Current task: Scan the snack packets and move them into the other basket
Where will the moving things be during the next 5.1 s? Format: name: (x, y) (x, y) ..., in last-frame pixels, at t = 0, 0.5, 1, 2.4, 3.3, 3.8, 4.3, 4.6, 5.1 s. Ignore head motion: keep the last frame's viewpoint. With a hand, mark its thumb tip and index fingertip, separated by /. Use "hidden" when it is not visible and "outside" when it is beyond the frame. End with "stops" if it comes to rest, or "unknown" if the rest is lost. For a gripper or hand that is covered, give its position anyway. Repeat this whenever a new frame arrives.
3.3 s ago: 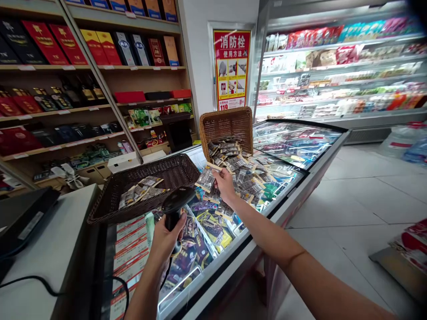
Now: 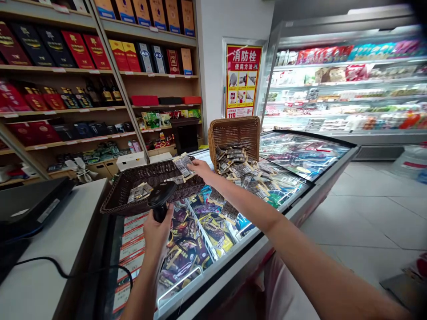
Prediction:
black handheld barcode scanner: (161, 198) (172, 197) (197, 206) (166, 199) (156, 199) (181, 200) (188, 200) (191, 203) (186, 199)
clear snack packet with tan edges: (184, 165) (202, 183) (218, 180) hidden hidden hidden hidden hidden hidden
clear snack packet with tan edges: (175, 180) (175, 180) (175, 180) (175, 180) (194, 166) (214, 176) (215, 175) (215, 175) (230, 165)
left hand: (174, 204)/(167, 210) (184, 206)/(175, 213) (205, 221)/(194, 223) (177, 208)/(171, 213) (170, 204)/(163, 211) (193, 210)/(182, 217) (198, 214)/(189, 218) (200, 216)/(191, 218) (197, 213)/(185, 221)
right hand: (186, 165)/(190, 169) (208, 184)/(210, 173) (218, 170)/(219, 171) (195, 171)/(193, 170) (193, 174)/(197, 166) (217, 170)/(219, 172) unknown

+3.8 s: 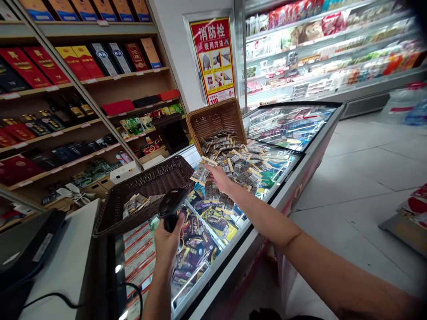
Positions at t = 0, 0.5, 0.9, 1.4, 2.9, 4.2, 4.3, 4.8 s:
black handheld barcode scanner: (171, 206) (178, 205) (183, 206) (176, 205) (119, 223) (181, 211) (185, 210) (186, 209)
clear snack packet with tan edges: (203, 172) (203, 171) (204, 171) (216, 157) hidden hidden hidden hidden
clear snack packet with tan edges: hidden hidden hidden hidden (151, 183) (205, 180) stops
left hand: (184, 214)/(177, 222) (190, 216)/(184, 221) (194, 217)/(187, 220) (188, 216)/(180, 226) (138, 221)/(134, 229) unknown

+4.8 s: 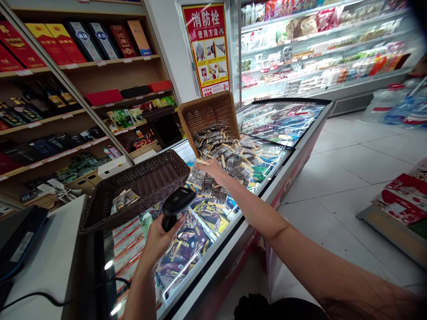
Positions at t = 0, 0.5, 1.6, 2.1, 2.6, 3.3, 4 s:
black handheld barcode scanner: (176, 204) hidden (63, 241) (102, 221) (134, 206) (156, 205) (174, 204)
clear snack packet with tan edges: hidden hidden (124, 203) (138, 182) (194, 168) (192, 175) (192, 176)
right hand: (192, 166)/(198, 168) (195, 161)/(199, 165) (129, 208)/(133, 198) (135, 178)/(138, 177) (198, 156)/(199, 160) (194, 160)/(196, 165) (195, 161)/(196, 164)

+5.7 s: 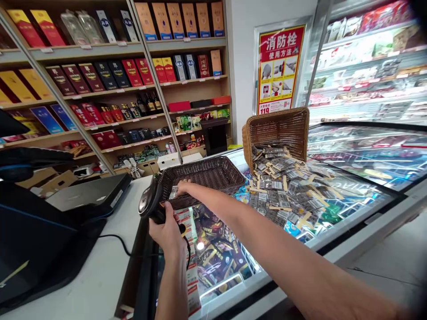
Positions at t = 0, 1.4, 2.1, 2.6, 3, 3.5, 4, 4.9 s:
black handheld barcode scanner: (152, 199) (207, 193) (216, 194) (233, 202) (229, 199) (230, 201) (230, 199) (211, 193)
clear snack packet with tan edges: hidden (248, 175) (254, 170) (255, 173) (257, 173) (256, 174) (274, 155) hidden
left hand: (169, 201)/(166, 208) (223, 202)/(212, 207) (231, 205)/(220, 208) (241, 216)/(229, 222) (239, 215)/(227, 220) (241, 217)/(230, 222) (241, 213)/(226, 223) (225, 204)/(212, 204)

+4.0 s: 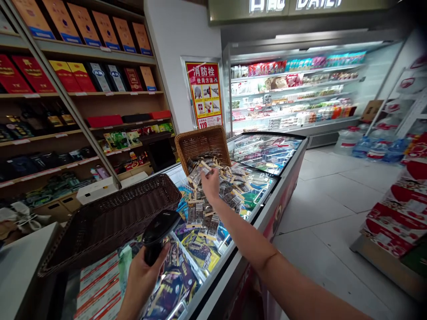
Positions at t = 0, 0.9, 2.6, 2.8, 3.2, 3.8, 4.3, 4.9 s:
black handheld barcode scanner: (159, 231) (132, 234) hidden hidden hidden hidden hidden hidden
dark brown wicker basket: (112, 222) (112, 222) (105, 226) (141, 205) (231, 173) (275, 157) stops
left hand: (170, 243)/(158, 261) (148, 242)/(137, 246) unknown
right hand: (202, 171)/(206, 171) (207, 192)/(211, 183) (210, 198)/(205, 184) (254, 188)/(250, 176) unknown

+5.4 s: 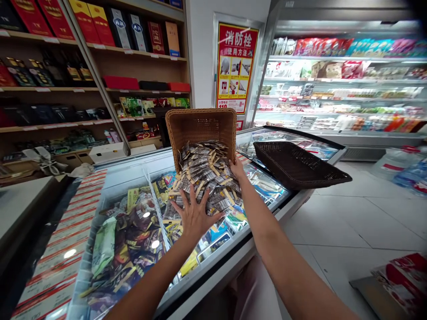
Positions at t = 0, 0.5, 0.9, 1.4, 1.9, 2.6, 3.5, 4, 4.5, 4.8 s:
black handheld barcode scanner: hidden hidden hidden outside outside hidden outside outside (44, 245) (110, 212)
dark brown wicker basket: (300, 164) (300, 164) (300, 164) (300, 164) (300, 164) (297, 165) (247, 165) stops
light brown wicker basket: (202, 139) (157, 144) (114, 147) (80, 155) (70, 158) (63, 160) stops
pile of snack packets: (206, 178) (155, 193) (114, 200) (93, 205) (84, 214) (60, 229) stops
clear snack packet with tan edges: hidden hidden hidden hidden hidden hidden hidden (149, 194) (154, 192) (162, 187)
left hand: (222, 213)/(207, 189) (174, 224)/(160, 200) (136, 237)/(123, 212) (120, 241)/(101, 218) (110, 240)/(93, 222) (89, 230)/(76, 214) outside unknown
right hand: (230, 160)/(229, 156) (197, 168)/(197, 164) (168, 172)/(169, 167) (147, 175)/(149, 170) (151, 174)/(154, 166) (283, 175)/(283, 174) (229, 182)/(232, 176) (161, 200)/(160, 198) (150, 210)/(159, 192) (173, 192)/(164, 189)

